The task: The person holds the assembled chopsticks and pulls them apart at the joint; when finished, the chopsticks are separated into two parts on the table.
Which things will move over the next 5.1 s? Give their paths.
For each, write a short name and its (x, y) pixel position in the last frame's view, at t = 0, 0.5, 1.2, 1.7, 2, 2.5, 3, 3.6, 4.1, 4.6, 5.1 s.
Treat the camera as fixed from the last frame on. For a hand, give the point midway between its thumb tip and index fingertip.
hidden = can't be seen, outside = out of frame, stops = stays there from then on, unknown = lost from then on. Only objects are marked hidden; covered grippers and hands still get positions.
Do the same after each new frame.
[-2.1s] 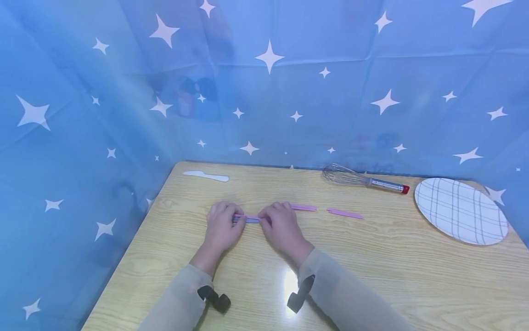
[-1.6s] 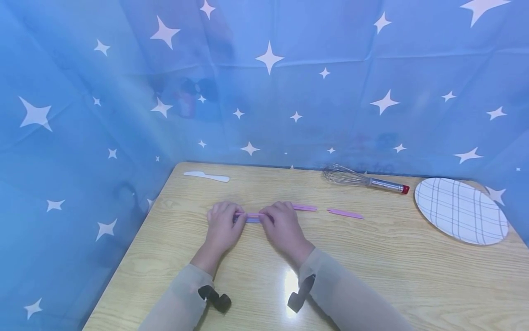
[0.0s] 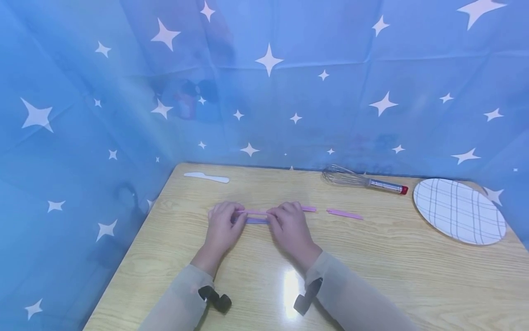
pink chopstick handle half: (243, 212) (246, 215) (260, 223) (275, 225) (283, 226) (295, 224) (311, 221) (308, 218) (303, 214) stops
pink chopstick tip half: (269, 213) (274, 217) (290, 226) (307, 229) (317, 229) (329, 230) (348, 227) (343, 223) (345, 220) stops
left hand: (252, 212) (255, 216) (271, 224) (281, 225) (288, 226) (301, 223) (317, 221) (314, 219) (311, 215) stops
right hand: (273, 216) (276, 219) (294, 227) (309, 231) (321, 232) (336, 231) (356, 229) (357, 226) (361, 224) stops

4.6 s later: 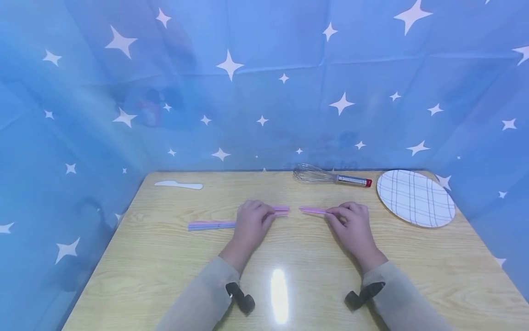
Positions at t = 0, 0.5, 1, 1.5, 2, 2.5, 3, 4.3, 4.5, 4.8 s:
left hand: (282, 214) (281, 213) (281, 212) (280, 210) (280, 208) (281, 211) (265, 213) (220, 223) stops
right hand: (334, 215) (333, 217) (333, 216) (334, 214) (336, 212) (334, 212) (319, 213) (254, 222) (242, 222) (234, 222)

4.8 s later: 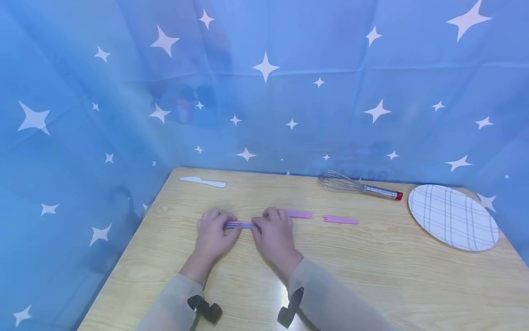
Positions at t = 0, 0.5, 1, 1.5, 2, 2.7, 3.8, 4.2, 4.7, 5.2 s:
pink chopstick handle half: (231, 222) (231, 222) (231, 222) (232, 221) (234, 223) (235, 222) (241, 228) (252, 228) (269, 226) (290, 223)
pink chopstick tip half: (250, 222) (251, 224) (251, 224) (252, 223) (255, 225) (259, 225) (269, 232) (282, 234) (300, 232) (321, 230)
left hand: (244, 225) (245, 225) (246, 225) (245, 223) (248, 226) (248, 224) (256, 231) (266, 231) (283, 230) (303, 226)
right hand: (257, 224) (258, 226) (258, 225) (257, 226) (258, 227) (262, 228) (276, 236) (287, 237) (304, 233) (325, 231)

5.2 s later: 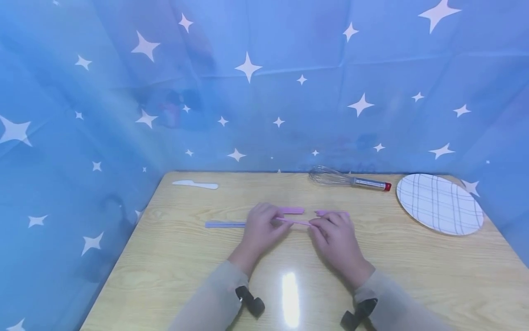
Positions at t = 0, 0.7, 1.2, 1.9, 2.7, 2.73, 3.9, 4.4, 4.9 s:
pink chopstick handle half: (280, 220) (294, 222) (294, 221) (291, 217) stops
pink chopstick tip half: (311, 224) (327, 224) (326, 223) (331, 220) (330, 221) (330, 221) (331, 217) stops
left hand: (294, 222) (306, 224) (306, 222) (298, 215) stops
right hand: (317, 226) (334, 226) (332, 226) (337, 221) (339, 222) (339, 222) (341, 222) (339, 223) (332, 223)

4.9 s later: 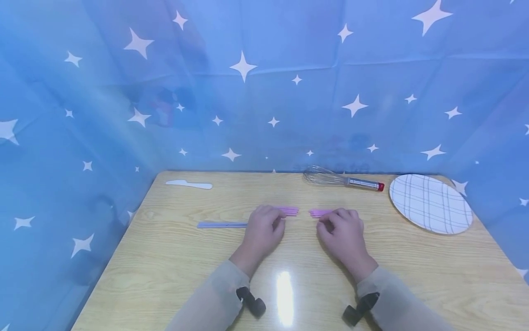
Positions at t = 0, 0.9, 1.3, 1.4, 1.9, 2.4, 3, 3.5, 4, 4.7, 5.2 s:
blue-gray chopstick handle half: (213, 226) (213, 226) (213, 226) (213, 226) (216, 226) (217, 225) (217, 225) (217, 224) (217, 225) (225, 224) (232, 225)
blue-gray chopstick tip half: (240, 226) (240, 226) (240, 226) (240, 226) (236, 225) (237, 224) (237, 225) (240, 225) (240, 225) (249, 224) (259, 225)
left hand: (291, 218) (257, 216) (229, 217) (226, 218) (229, 220) (230, 221) (230, 223) (230, 224) (231, 224) (238, 224) (242, 226)
right hand: (327, 223) (286, 224) (269, 226) (263, 224) (248, 221) (247, 223) (247, 225) (248, 227) (248, 224) (256, 223) (267, 225)

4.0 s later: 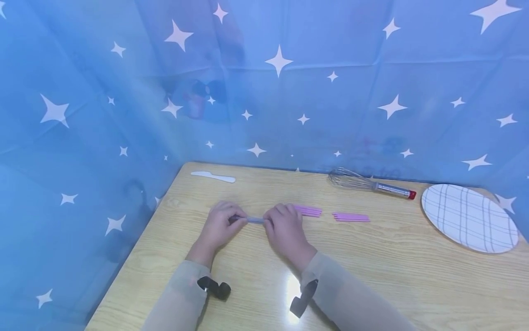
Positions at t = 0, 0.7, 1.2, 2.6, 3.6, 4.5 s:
blue-gray chopstick handle half: (240, 219) (247, 219) (254, 220) (308, 231) (315, 227) (309, 220)
blue-gray chopstick tip half: (264, 222) (273, 221) (283, 224) (340, 234) (347, 232) (353, 226)
left hand: (254, 219) (260, 220) (265, 222) (317, 232) (325, 229) (319, 219)
right hand: (270, 221) (279, 221) (289, 224) (344, 235) (353, 234) (362, 228)

